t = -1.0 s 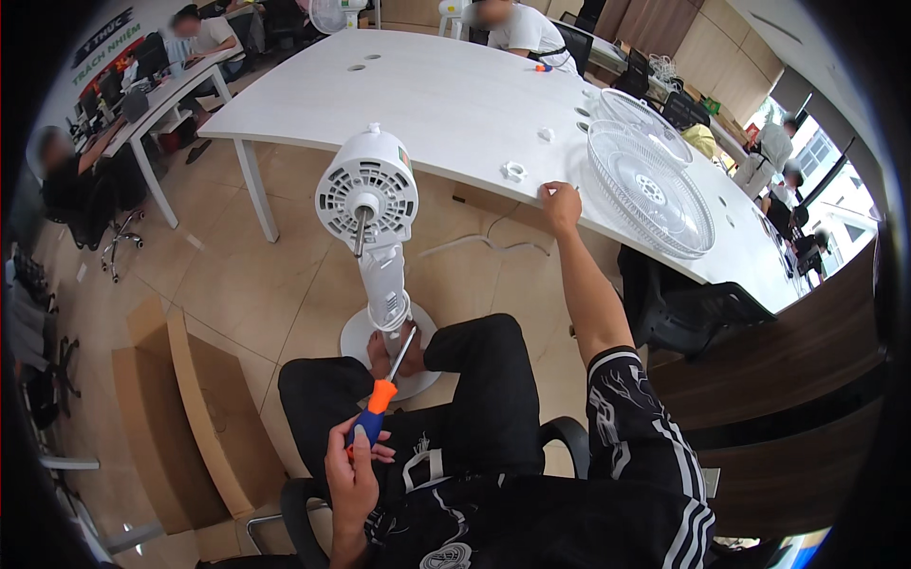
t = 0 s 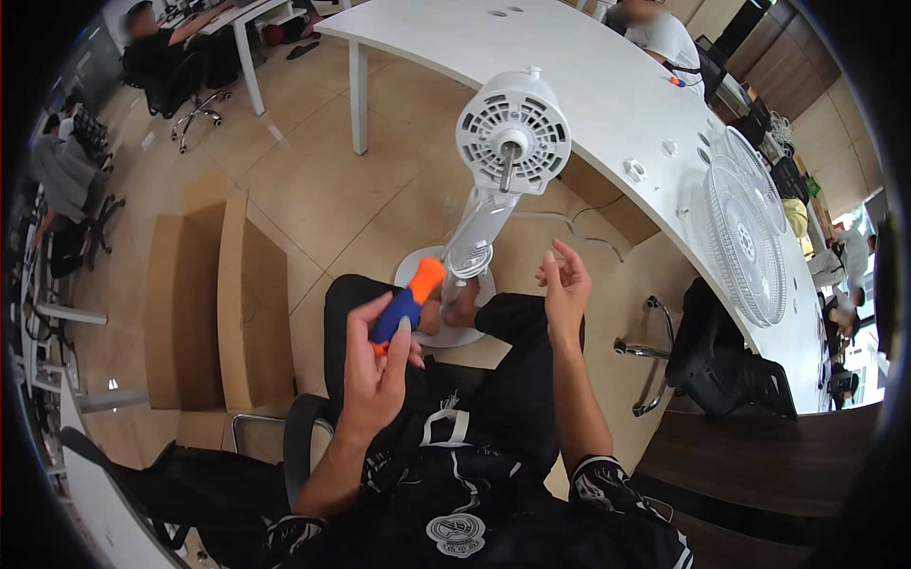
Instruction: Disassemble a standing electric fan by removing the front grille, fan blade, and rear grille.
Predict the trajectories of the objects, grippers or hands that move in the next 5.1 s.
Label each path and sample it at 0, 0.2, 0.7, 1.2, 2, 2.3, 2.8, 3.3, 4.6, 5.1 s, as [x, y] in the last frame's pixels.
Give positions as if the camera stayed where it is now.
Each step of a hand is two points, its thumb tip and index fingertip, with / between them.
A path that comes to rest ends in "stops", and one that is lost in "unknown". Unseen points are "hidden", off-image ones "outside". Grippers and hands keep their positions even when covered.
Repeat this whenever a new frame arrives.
blue and orange screwdriver: [411, 299] [406, 250] [424, 237] [425, 230] [446, 212] [437, 214] [422, 203] [401, 201] [420, 212] [419, 216]
left hand: [401, 329]/[394, 300] [404, 290]/[380, 257] [426, 277]/[400, 247] [420, 270]/[408, 235] [433, 245]/[431, 205] [422, 247]/[417, 208] [422, 216]/[389, 207] [408, 208]/[369, 203] [389, 262]/[379, 258] [407, 266]/[384, 251]
right hand: [549, 254]/[554, 242] [543, 235]/[553, 217] [555, 236]/[564, 218] [540, 223]/[559, 199] [473, 216]/[491, 187] [457, 219]/[491, 186] [464, 210]/[498, 186] [467, 210]/[498, 187] [446, 211]/[417, 209] [441, 206]/[411, 210]

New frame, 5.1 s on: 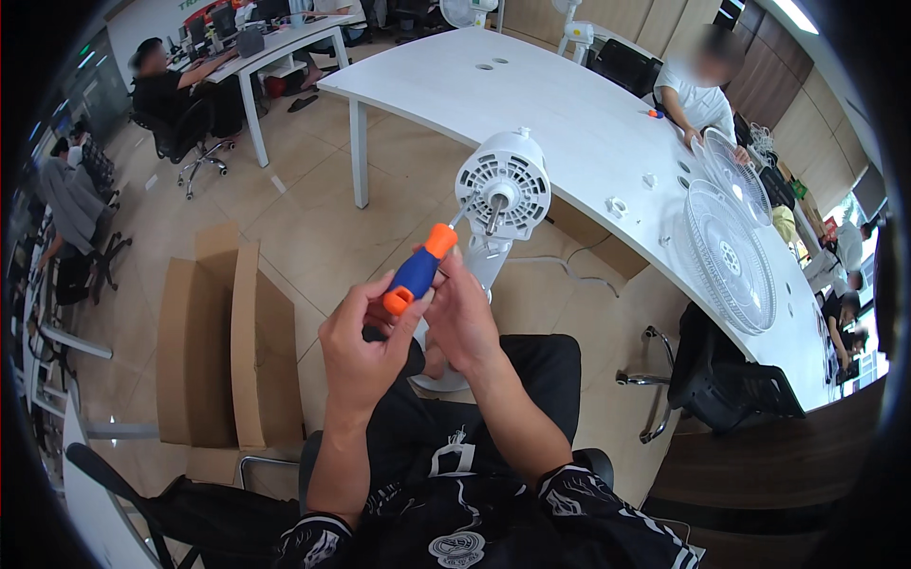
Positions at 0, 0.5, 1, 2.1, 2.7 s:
left hand: [419, 301]/[400, 289] [416, 298]/[400, 278] [414, 306]/[396, 286] [409, 294]/[389, 272] [409, 305]/[386, 282]
right hand: [444, 251]/[420, 255] [436, 248]/[415, 251] [431, 249]/[411, 259] [424, 249]/[408, 255] [435, 244]/[408, 240]

